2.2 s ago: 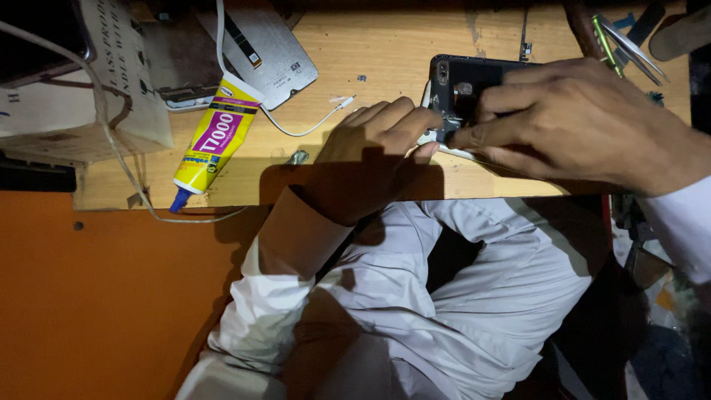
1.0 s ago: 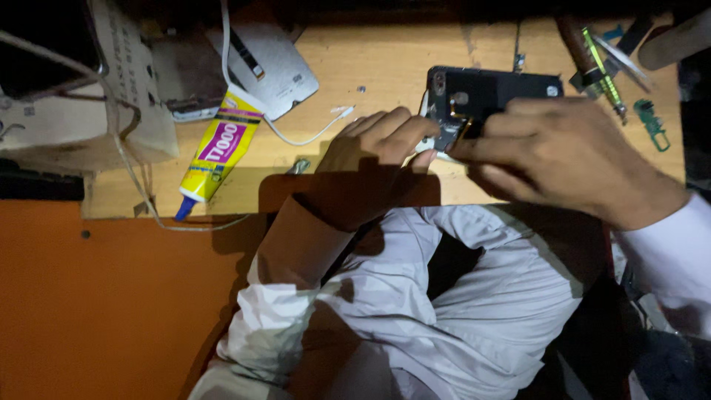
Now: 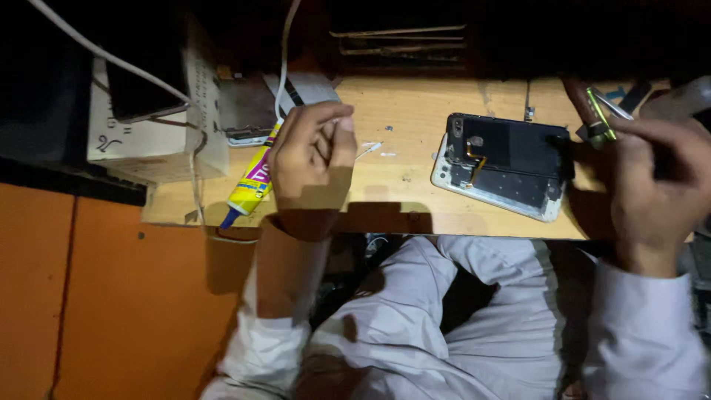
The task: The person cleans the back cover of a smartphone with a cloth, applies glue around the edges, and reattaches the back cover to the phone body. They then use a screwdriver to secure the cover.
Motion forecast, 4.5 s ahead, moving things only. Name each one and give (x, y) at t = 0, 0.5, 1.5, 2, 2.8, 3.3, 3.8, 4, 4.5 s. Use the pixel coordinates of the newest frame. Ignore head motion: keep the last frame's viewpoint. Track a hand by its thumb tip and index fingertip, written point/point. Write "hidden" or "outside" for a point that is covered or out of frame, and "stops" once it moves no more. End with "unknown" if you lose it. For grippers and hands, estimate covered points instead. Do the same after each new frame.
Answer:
left hand: (348, 124)/(346, 112) (384, 121)/(378, 118) (449, 319)/(450, 321) (454, 300)/(455, 304) (427, 236)/(425, 231) (419, 198)/(419, 185) stops
right hand: (615, 128)/(609, 118) (653, 143)/(640, 134) (471, 320)/(486, 310) (468, 309)/(486, 311) (507, 235)/(515, 236) (469, 186)/(476, 182) (480, 194)/(484, 183) (475, 200)/(479, 187) (471, 188)/(478, 182)

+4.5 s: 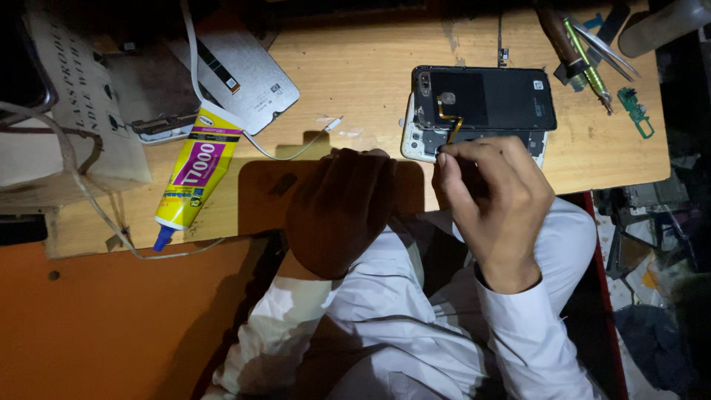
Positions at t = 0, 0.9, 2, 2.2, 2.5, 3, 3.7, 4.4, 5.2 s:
right hand: (446, 158)/(455, 151) (444, 164)/(450, 152) (436, 158)/(457, 146) (444, 157)/(461, 154) (446, 157)/(458, 152) (443, 177)/(448, 162) (443, 166)/(453, 156) (441, 162)/(458, 155) (466, 171)/(467, 163)

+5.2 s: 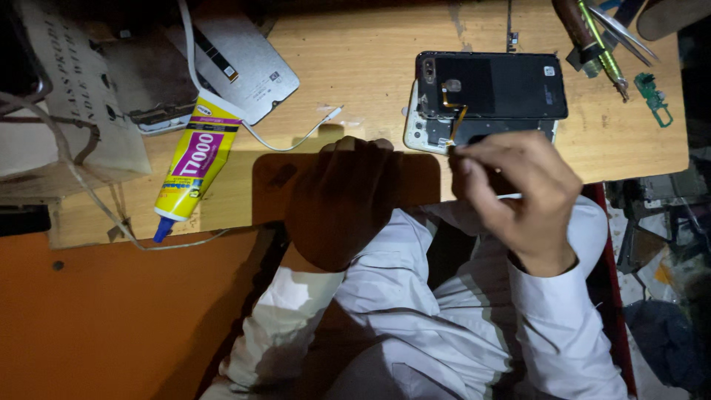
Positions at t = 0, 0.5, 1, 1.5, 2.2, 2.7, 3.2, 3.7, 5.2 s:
green precision screwdriver: (603, 51) (603, 51) (603, 51) (600, 35) outside outside outside (483, 121) (530, 110)
left hand: (390, 163)/(381, 146) (391, 170)/(382, 146) (432, 191)/(458, 138) (422, 182)/(456, 146) (422, 176)/(447, 137) (414, 183)/(430, 135) (411, 182)/(408, 153) (404, 174)/(396, 163) (423, 183)/(405, 136)
right hand: (470, 159)/(470, 151) (438, 177)/(454, 146) (574, 166)/(570, 164) (629, 76)/(649, 63) outside outside (542, 32)/outside (448, 147)/(573, 71) (491, 119)/(617, 84)

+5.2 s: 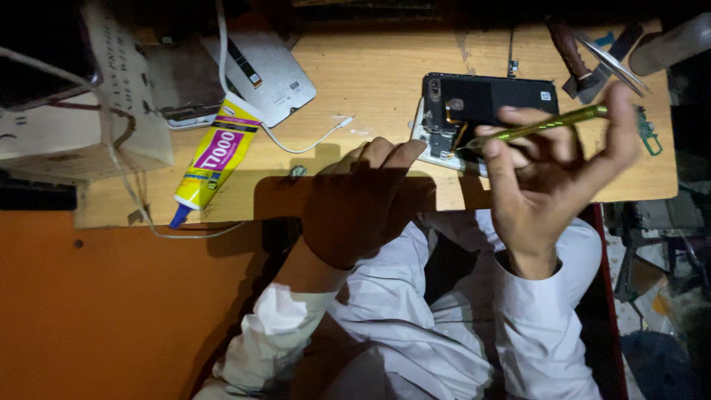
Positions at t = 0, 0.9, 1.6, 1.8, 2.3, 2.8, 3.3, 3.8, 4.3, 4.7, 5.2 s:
phone back cover, metallic outside and black inside: (489, 103) (489, 103) (489, 103) (489, 103) (489, 103) (489, 103) (489, 103) (494, 102) (510, 94) (520, 110) (522, 129)
green precision screwdriver: (535, 128) (497, 138) (485, 138) (492, 131) (489, 126) (478, 135) (504, 32) (514, 42) stops
left hand: (433, 190)/(419, 145) (432, 184)/(427, 146) (431, 191)/(434, 151) (430, 188)/(433, 153) (438, 190)/(437, 154) (442, 194)/(435, 153) (434, 191)/(434, 151) (429, 189)/(428, 152) (421, 183)/(402, 125) (480, 124)/(508, 27) (481, 112)/(527, 79)
right hand: (499, 134)/(613, 107) (467, 151)/(534, 106) (458, 143)/(485, 97) (459, 139)/(489, 89) (470, 128)/(498, 75) (465, 145)/(473, 86) (512, 48)/(514, 21) (519, 158)/(522, 53) (521, 151)/(553, 48) (519, 136)/(551, 77) (548, 145)/(540, 103)

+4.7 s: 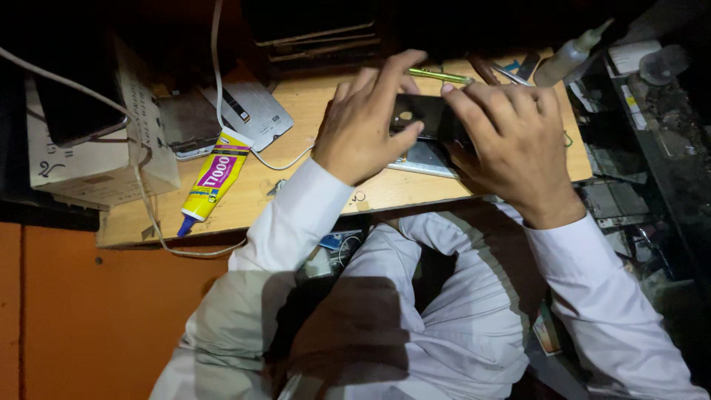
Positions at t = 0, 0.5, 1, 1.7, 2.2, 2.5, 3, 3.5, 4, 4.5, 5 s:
phone back cover, metallic outside and black inside: (442, 119) (451, 132) (437, 128) (442, 131) (446, 132) (437, 133) (422, 139) (421, 139) (421, 140) (419, 139) (428, 165)
white-framed phone body with black screen: (433, 156) (433, 156) (433, 156) (422, 157) (430, 156) (430, 148) (423, 150) (422, 147) (423, 148) (422, 147) (428, 172)
left hand: (414, 133)/(415, 60) (411, 123)/(433, 93) (375, 142)/(374, 106) (407, 183)/(394, 129) (389, 167)/(388, 112) (351, 123)/(368, 99) (373, 172)/(379, 111) (373, 173)/(376, 113) (372, 161)/(376, 114) (372, 160)/(381, 117) (378, 179)/(400, 155)
right hand: (446, 139)/(450, 90) (463, 140)/(455, 111) (463, 148)/(452, 111) (460, 155)/(450, 115) (461, 161)/(451, 120) (446, 172)/(443, 121) (433, 178)/(429, 134) (433, 179)/(427, 137) (434, 181)/(425, 138) (441, 165)/(428, 142) (462, 210)/(440, 183)

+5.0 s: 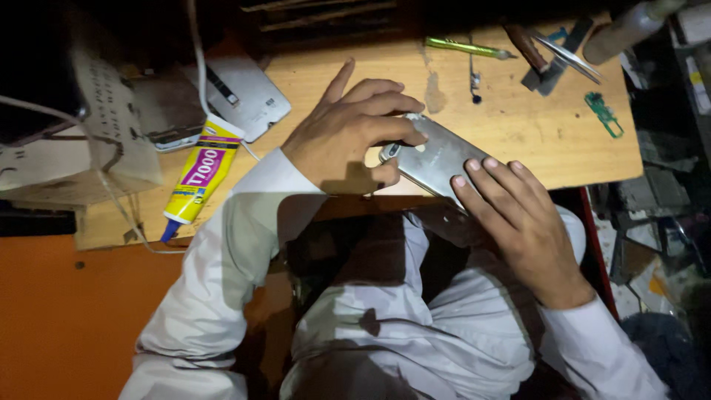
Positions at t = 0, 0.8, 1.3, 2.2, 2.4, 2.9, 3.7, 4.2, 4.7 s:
phone back cover, metallic outside and black inside: (447, 163) (501, 267) hidden hidden hidden hidden hidden hidden hidden
white-framed phone body with black screen: (444, 168) (500, 273) (443, 224) (456, 85) (447, 103) (450, 106) (450, 113) (463, 103) (466, 101)
silver metal tweezers: (568, 57) (568, 57) (568, 57) (557, 38) (554, 43) (677, 92) (566, 197) (587, 190) (589, 189)
left hand: (387, 173)/(414, 147) (451, 273)/(462, 259) (433, 211)/(410, 164) (489, 41)/(489, 43) (488, 64)/(488, 67) (485, 75)/(487, 66) (475, 90)/(482, 58) (499, 78)/(494, 50) (492, 81)/(494, 49)
right hand: (482, 211)/(458, 181) (526, 299)/(555, 277) (474, 245)/(504, 226) (588, 64)/(601, 40) (590, 79)/(605, 28) (582, 124)/(591, 110) (527, 130)/(536, 131) (536, 126)/(581, 143) (533, 126)/(577, 142)

